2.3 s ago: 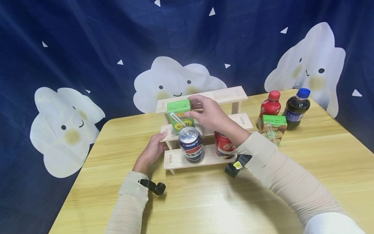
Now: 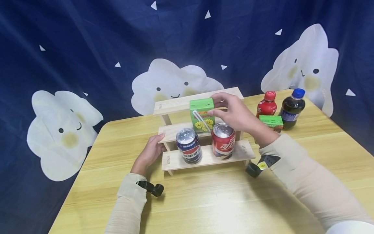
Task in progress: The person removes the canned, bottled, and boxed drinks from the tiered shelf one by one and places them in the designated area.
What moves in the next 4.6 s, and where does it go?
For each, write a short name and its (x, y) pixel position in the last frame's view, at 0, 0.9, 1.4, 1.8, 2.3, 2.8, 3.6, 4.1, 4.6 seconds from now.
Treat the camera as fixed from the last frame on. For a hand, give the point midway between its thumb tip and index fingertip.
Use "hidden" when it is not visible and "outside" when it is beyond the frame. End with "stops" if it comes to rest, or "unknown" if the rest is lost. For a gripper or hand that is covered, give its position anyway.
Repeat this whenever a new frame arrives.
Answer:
green drink carton with yellow flowers: (202, 115) (219, 112) (230, 111) (240, 110) (257, 108) (284, 107) (311, 110) (304, 121) (301, 125)
right hand: (209, 105) (226, 104) (237, 102) (248, 101) (266, 98) (294, 99) (325, 104) (317, 115) (314, 120)

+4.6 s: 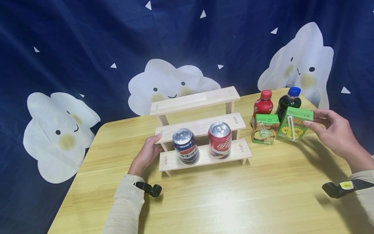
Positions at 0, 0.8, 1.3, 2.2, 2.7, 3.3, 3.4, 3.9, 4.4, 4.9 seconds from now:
red Coca-Cola can: (220, 140) (220, 140) (220, 140) (220, 140) (220, 140) (220, 139) (220, 139) (221, 139) (226, 141) (235, 140)
right hand: (310, 118) (309, 124) (312, 123) (278, 129) (239, 134) (221, 135) (221, 135) (221, 136) (226, 137) (237, 138)

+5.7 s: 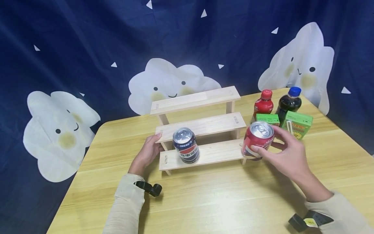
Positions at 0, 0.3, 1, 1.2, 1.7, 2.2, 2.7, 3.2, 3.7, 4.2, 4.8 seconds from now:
red Coca-Cola can: (258, 140) (269, 141) (289, 143) (294, 143) (300, 141) (305, 139) stops
right hand: (261, 138) (274, 138) (294, 139) (298, 139) (305, 137) (310, 135) (313, 133) (315, 133) (318, 128) (312, 122) (272, 124)

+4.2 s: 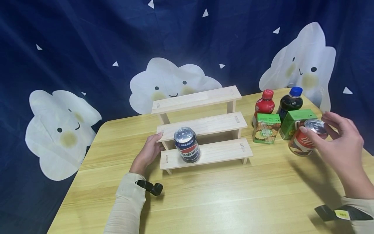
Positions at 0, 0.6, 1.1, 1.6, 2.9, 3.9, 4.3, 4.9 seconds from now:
blue Pepsi can: (187, 145) (187, 145) (187, 145) (187, 145) (188, 145) (202, 145) (212, 144) (229, 140)
right hand: (314, 122) (273, 124) (234, 131) (201, 142) (186, 143) (202, 143) (212, 142) (230, 139)

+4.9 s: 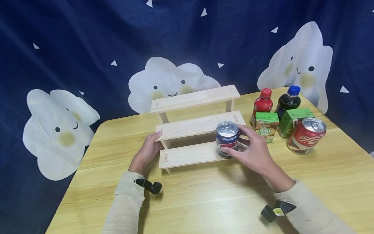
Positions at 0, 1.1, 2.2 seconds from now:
blue Pepsi can: (227, 139) (260, 133) (271, 137)
right hand: (229, 138) (264, 131) (277, 136)

